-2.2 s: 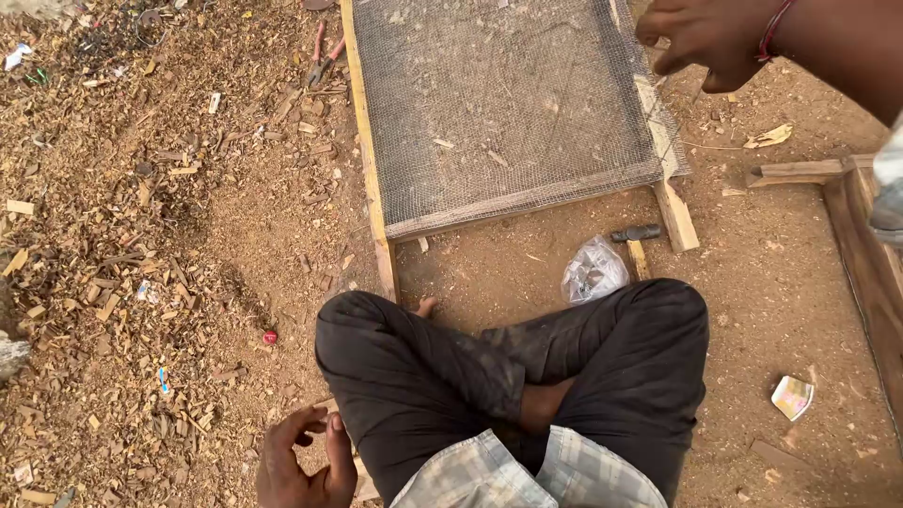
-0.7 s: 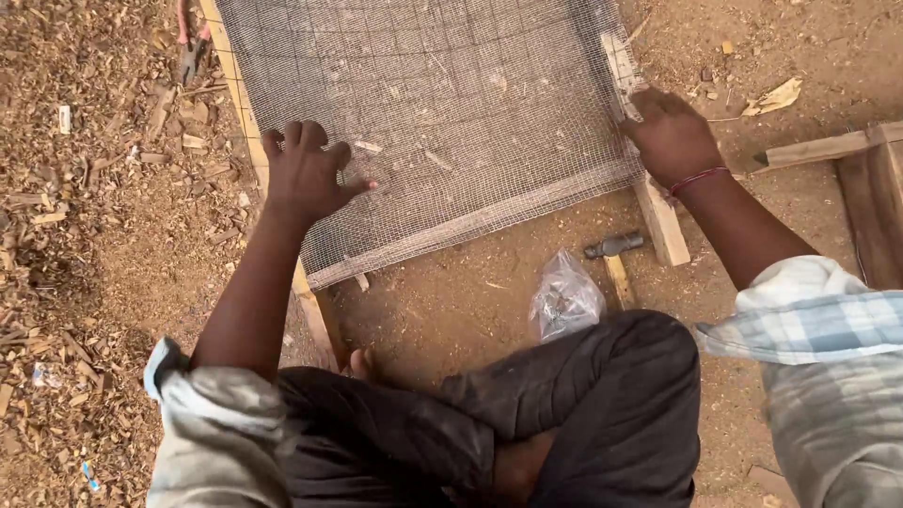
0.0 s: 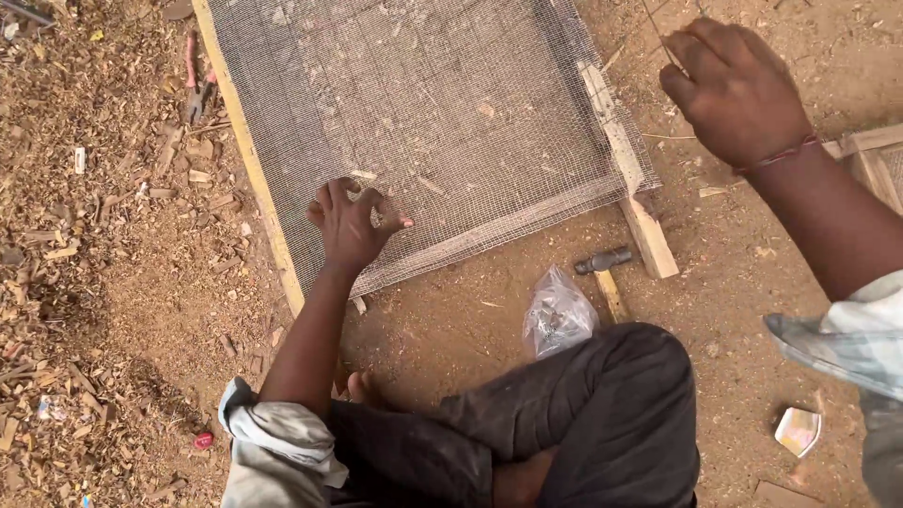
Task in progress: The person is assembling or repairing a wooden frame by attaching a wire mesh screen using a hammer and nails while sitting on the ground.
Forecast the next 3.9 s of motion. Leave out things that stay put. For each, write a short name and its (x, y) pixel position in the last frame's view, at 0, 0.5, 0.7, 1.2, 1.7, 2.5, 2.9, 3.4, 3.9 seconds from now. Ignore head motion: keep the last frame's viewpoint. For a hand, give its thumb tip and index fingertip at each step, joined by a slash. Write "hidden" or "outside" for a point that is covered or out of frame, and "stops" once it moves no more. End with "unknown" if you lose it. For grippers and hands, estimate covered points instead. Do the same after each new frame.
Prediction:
hammer with wooden handle: (608, 284) (608, 284) (608, 284) (608, 284) (567, 317) (508, 378) stops
wooden frame with fine mesh screen: (430, 141) (430, 141) (430, 141) (428, 151) (386, 204) (397, 222) stops
coarse wire grid sheet: (444, 99) (428, 130) (435, 140) (425, 150) (382, 210) (391, 221) (385, 203) (384, 208) (382, 214)
left hand: (410, 229)/(380, 209) (405, 269)/(375, 249) (396, 263)/(374, 233) (394, 278)/(390, 240) (464, 336)/(459, 310) (428, 327)/(418, 299) (417, 299)/(407, 264) (401, 279)/(398, 257) (403, 270)/(397, 248)
right hand: (688, 81)/(679, 73) (655, 185)/(634, 177) (637, 198)/(644, 149) (648, 237)/(674, 205) (579, 305)/(582, 285) (532, 303)/(531, 302) (592, 244)/(607, 249) (593, 228)/(609, 233) (589, 212)/(612, 218)

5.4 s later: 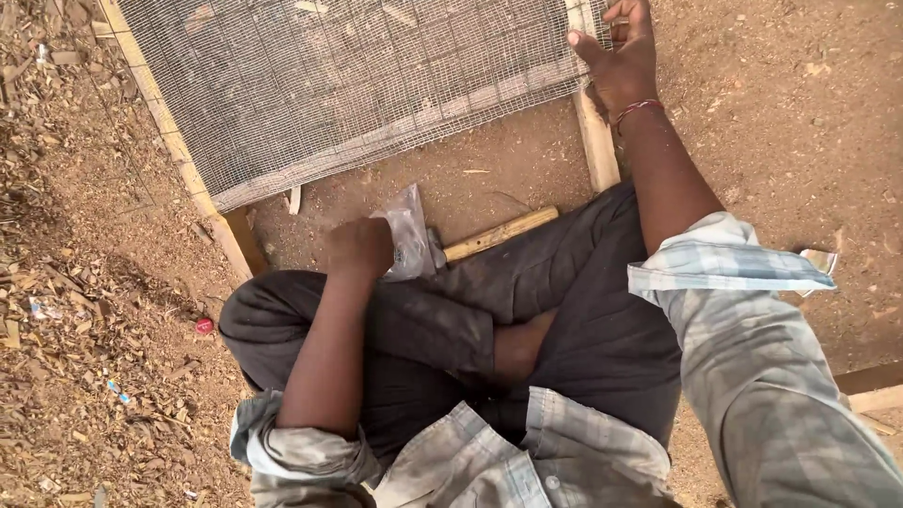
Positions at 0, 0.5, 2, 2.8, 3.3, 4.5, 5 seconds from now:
hammer with wooden handle: (491, 237) (491, 237) (491, 237) (491, 237) (491, 237) (483, 249) (647, 60)
clear plastic bag of nails: (406, 237) (420, 228) (395, 212) stops
coarse wire grid sheet: (343, 82) (345, 82) (353, 54) (358, 49) (360, 52) (329, 46) (329, 46)
left hand: (374, 240)/(375, 243) (395, 228)/(397, 232) (588, 45)/(595, 32) (588, 35)/(594, 31) (589, 41)/(592, 35) (587, 50)/(574, 29) (592, 53)/(573, 26)
right hand: (569, 36)/(603, 17) (570, 37)/(603, 18) (590, 42)/(612, 27) (593, 44)/(607, 32) (591, 44)/(606, 33) (514, 257)/(495, 237) (627, 121)/(684, 46)

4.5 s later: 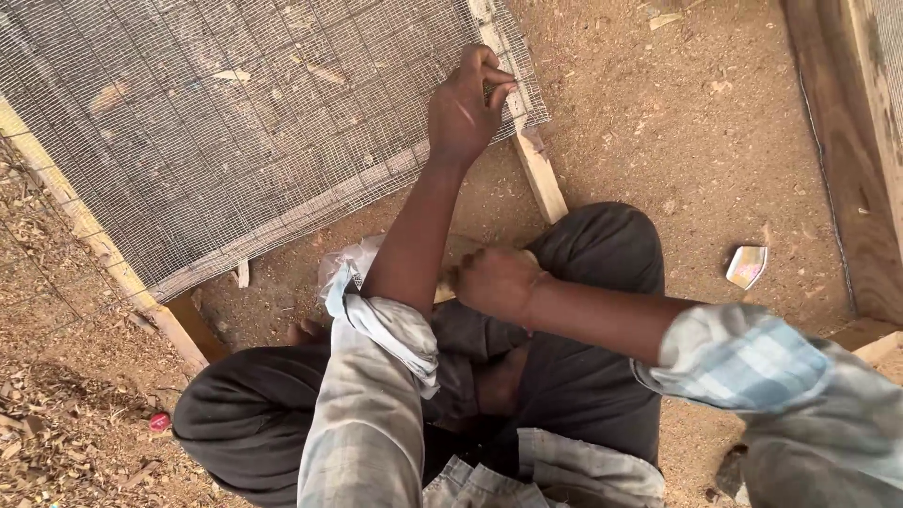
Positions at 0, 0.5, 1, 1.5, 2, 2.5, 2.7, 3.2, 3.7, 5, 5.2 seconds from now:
hammer with wooden handle: (447, 288) (567, 96) (548, 104) (562, 108) (576, 83) (575, 27) (619, 36) (553, 95) (519, 136) stops
clear plastic bag of nails: (348, 264) (348, 264) (348, 264) (348, 264) (348, 264) (348, 264) (348, 264) (348, 264) (348, 264) (388, 271) (389, 270)
left hand: (508, 82)/(492, 65) (514, 84)/(490, 62) (511, 82)/(487, 60) (500, 79)/(486, 51) (509, 77)/(484, 55) (483, 70)/(473, 57) (481, 71)/(470, 52) (469, 76)/(460, 60) (290, 175)/(246, 142) (364, 267)/(367, 268) (362, 273)/(363, 274)
right hand: (479, 290)/(457, 273) (560, 153)/(598, 81) (550, 152)/(570, 88) (571, 150)/(582, 89) (585, 122)/(591, 65) (593, 74)/outside (613, 73)/(641, 3) (566, 134)/(564, 76) (521, 174)/(533, 115) (523, 167)/(528, 111) (522, 167)/(526, 109)

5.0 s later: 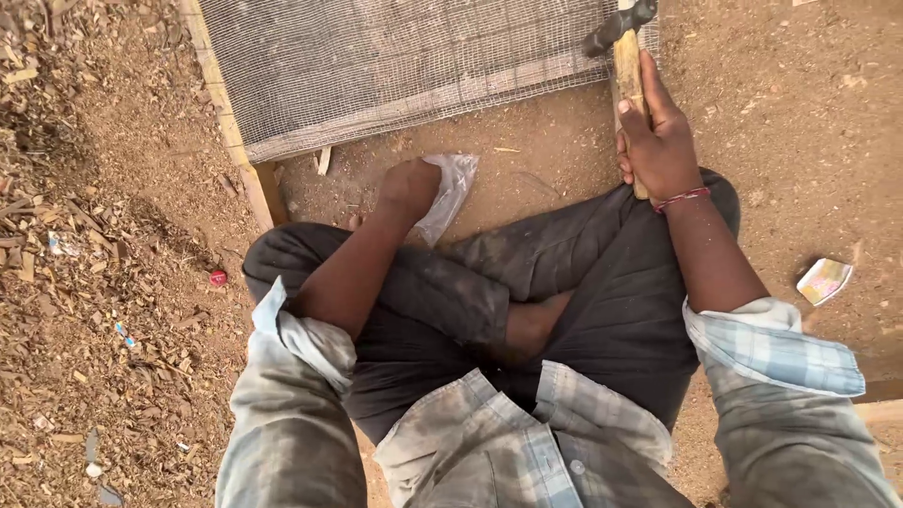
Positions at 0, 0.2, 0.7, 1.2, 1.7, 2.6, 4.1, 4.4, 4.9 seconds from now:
hammer with wooden handle: (628, 78) (628, 79) (632, 73) (629, 72) (631, 75) (534, 88) (602, 73) (550, 101) (551, 82)
left hand: (425, 182)/(426, 184) (423, 185)/(422, 187) (481, 93)/(485, 103) (488, 63)/(519, 60) (496, 59)/(513, 58) (504, 65)/(487, 31) (469, 69)/(460, 31) (459, 72)/(451, 30) (460, 68)/(451, 25)
right hand: (622, 103)/(646, 48) (621, 103)/(644, 46) (624, 97)/(648, 41) (620, 97)/(645, 44) (622, 102)/(647, 46) (540, 129)/(555, 66) (586, 113)/(640, 53) (547, 126)/(568, 82) (545, 124)/(573, 67)

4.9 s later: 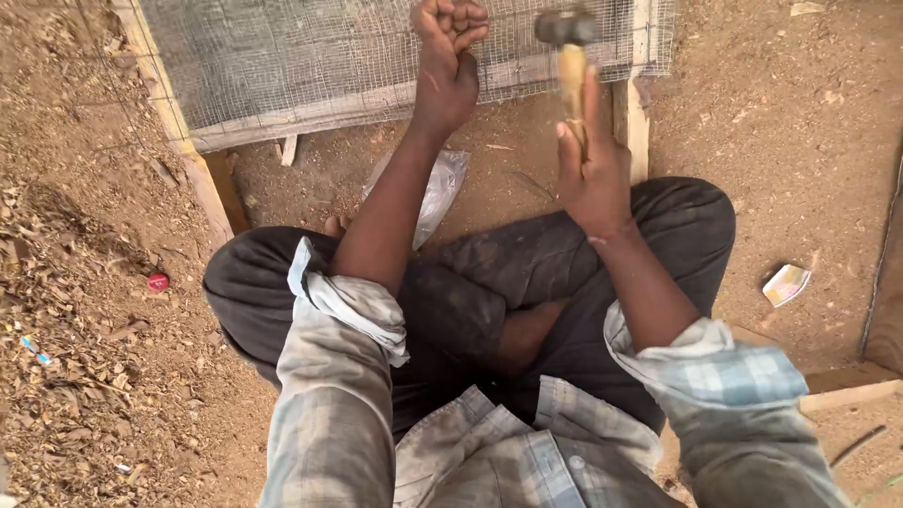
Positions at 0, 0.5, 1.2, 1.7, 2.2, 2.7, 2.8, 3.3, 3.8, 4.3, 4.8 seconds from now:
hammer with wooden handle: (573, 82) (565, 109) (572, 111) (569, 107) (575, 102) (578, 99) (578, 99) (580, 96) (415, 128) (476, 89) (522, 112)
clear plastic bag of nails: (437, 190) (437, 190) (447, 194) (419, 202) stops
left hand: (460, 52)/(459, 3) (458, 131)/(459, 133) (418, 183)/(421, 183) (355, 75)/(362, 74) (365, 86)/(372, 88) (373, 94)/(376, 100) (377, 99)/(377, 103) (383, 101)/(381, 102) (381, 112)/(356, 82) (346, 113)/(319, 63) (337, 118)/(312, 69)
right hand: (562, 126)/(600, 69) (557, 144)/(583, 81) (562, 142)/(589, 79) (554, 141)/(585, 77) (560, 139)/(593, 77) (561, 135)/(596, 74) (562, 136)/(595, 73) (560, 131)/(598, 68) (434, 177)/(427, 108) (460, 155)/(508, 82) (467, 167)/(545, 108)

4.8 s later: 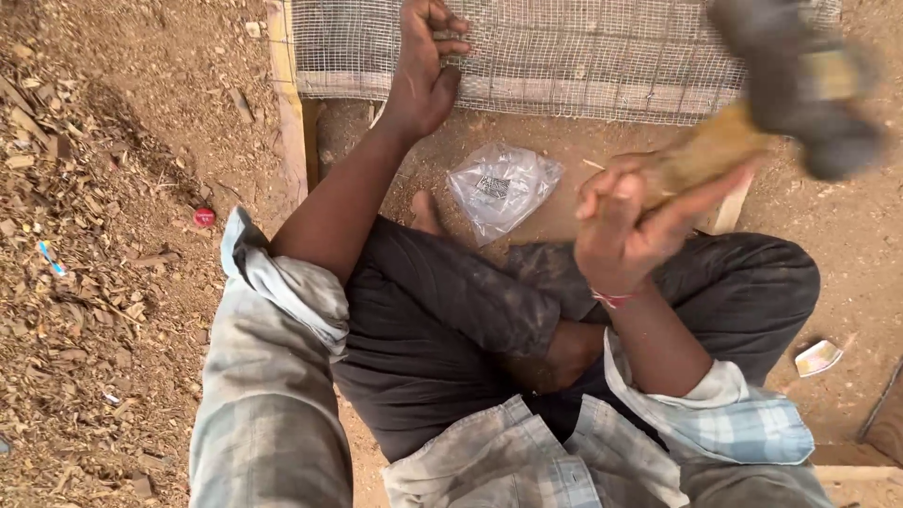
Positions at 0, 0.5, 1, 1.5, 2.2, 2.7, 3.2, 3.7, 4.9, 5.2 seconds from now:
hammer with wooden handle: (727, 138) (565, 135) (532, 142) (500, 129) (587, 101) (546, 119) (659, 170) (668, 162) (674, 178) (672, 175)
wooden frame with fine mesh screen: (533, 56) (533, 56) (533, 56) (533, 56) (533, 56) (533, 56) (518, 21) (639, 64) (595, 68) (592, 64)
left hand: (441, 72)/(445, 10) (434, 54)/(436, 15) (438, 52)/outside (427, 41)/outside (421, 45)/(408, 3) (393, 55)/(399, 41) (274, 167)/(284, 155) (244, 188)/(255, 179) (444, 186)/(430, 179) (433, 179)/(423, 173)
right hand: (632, 174)/(751, 142) (565, 169)/(630, 130) (541, 170)/(557, 141) (499, 165)/(522, 117) (555, 153)/(609, 93) (536, 159)/(563, 96) (634, 216)/(686, 144) (643, 203)/(694, 138) (652, 216)/(691, 156) (654, 213)/(692, 152)

